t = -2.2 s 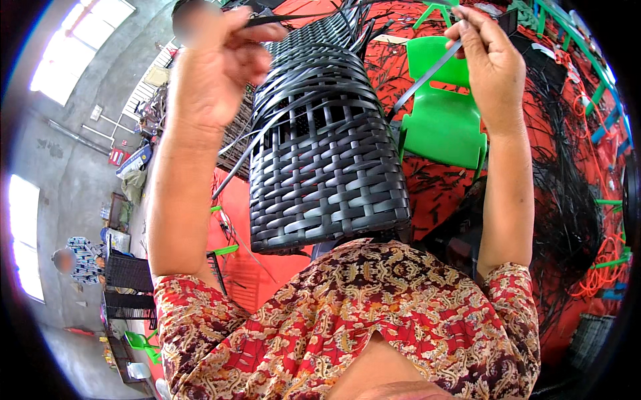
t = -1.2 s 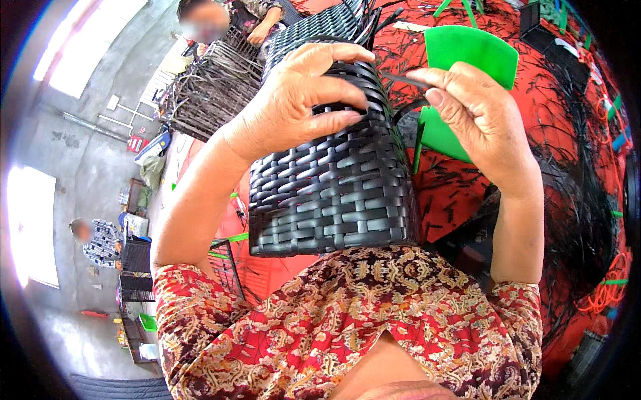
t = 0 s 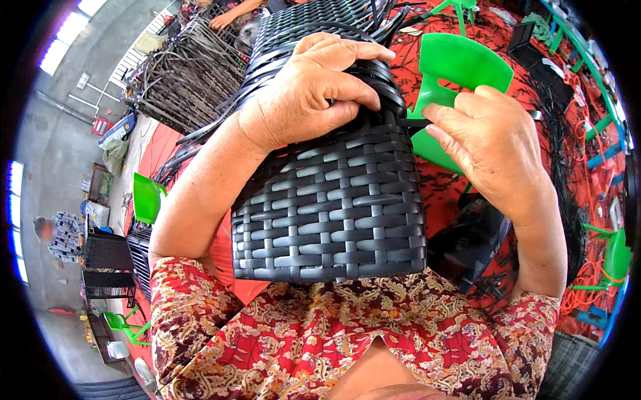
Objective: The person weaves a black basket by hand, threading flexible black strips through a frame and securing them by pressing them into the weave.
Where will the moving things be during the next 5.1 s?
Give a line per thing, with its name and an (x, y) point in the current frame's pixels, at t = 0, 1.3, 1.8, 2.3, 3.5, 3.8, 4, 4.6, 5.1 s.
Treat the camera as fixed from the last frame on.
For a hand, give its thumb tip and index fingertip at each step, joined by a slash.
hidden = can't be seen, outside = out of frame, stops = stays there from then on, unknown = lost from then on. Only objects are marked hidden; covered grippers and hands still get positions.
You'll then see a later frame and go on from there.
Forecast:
black woven basket: (329, 138) (355, 140) (357, 136) (345, 134) (332, 138) (329, 140) (305, 149) (317, 152) (329, 152)
black plastic weaving strip: (415, 123) (396, 80) (408, 86) (361, 82) (345, 101) (348, 100) (313, 100) (327, 109) (341, 113)
left hand: (348, 106)/(368, 102) (378, 108)/(374, 99) (396, 101)/(398, 95) (343, 105)/(342, 101) (324, 109)/(326, 103) (336, 110)/(340, 112) (301, 98)/(307, 96) (322, 118)/(318, 104) (341, 127)/(338, 110)
right hand: (437, 134)/(444, 125) (419, 102)/(431, 104) (415, 103)/(427, 93) (382, 100)/(398, 96) (357, 108)/(371, 103) (354, 104)/(366, 94) (329, 96)/(331, 84) (330, 110)/(343, 106) (336, 107)/(348, 103)

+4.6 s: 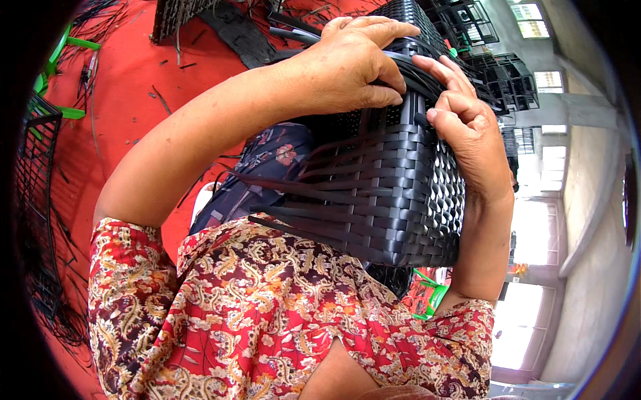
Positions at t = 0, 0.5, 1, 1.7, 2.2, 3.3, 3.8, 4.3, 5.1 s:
black woven basket: (391, 130) (394, 137) (373, 139) (370, 153) (372, 147) (389, 161) (391, 144) (422, 128) (412, 143)
black plastic weaving strip: (415, 105) (412, 115) (401, 95) (385, 122) (388, 122) (362, 130) (274, 150) hidden hidden
black plastic weaving strip: hidden hidden hidden hidden hidden hidden (398, 102) (398, 102) (407, 92)
left hand: (388, 98)/(397, 87) (394, 119)/(400, 104) (389, 105)/(385, 99) (378, 125)/(380, 125) (384, 118)/(386, 124) (363, 130)/(373, 127) (267, 151)/(267, 147) (256, 108)/(267, 95) (325, 102)/(338, 78)
right hand: (429, 115)/(440, 125) (425, 114)/(434, 121) (415, 98)/(424, 92) (396, 118)/(410, 117) (397, 114)/(410, 115) (376, 109)/(384, 100) (515, 186)/(512, 183) (434, 186)/(447, 155) (448, 171)/(453, 168)

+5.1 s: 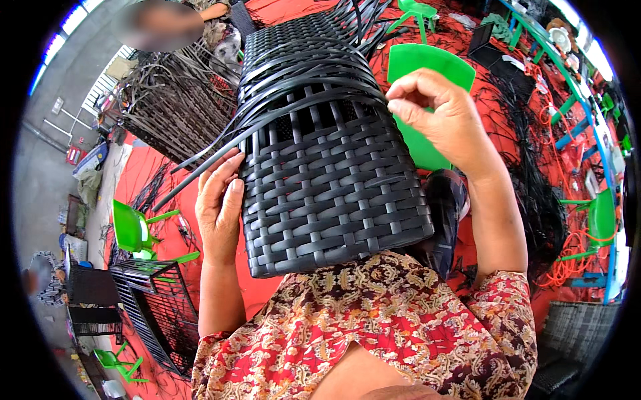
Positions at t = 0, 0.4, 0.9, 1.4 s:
black woven basket: (319, 135) (298, 141) (299, 146) (293, 155)
black plastic weaving strip: (275, 114) (245, 130) (312, 91) (436, 100)
left hand: (238, 182)/(239, 159) (213, 178)/(215, 161) (276, 137)/(291, 120) (296, 125)/(306, 103)
right hand: (388, 109)/(391, 101) (351, 119)/(364, 110) (397, 34)/(374, 30) (524, 84)/(519, 57)

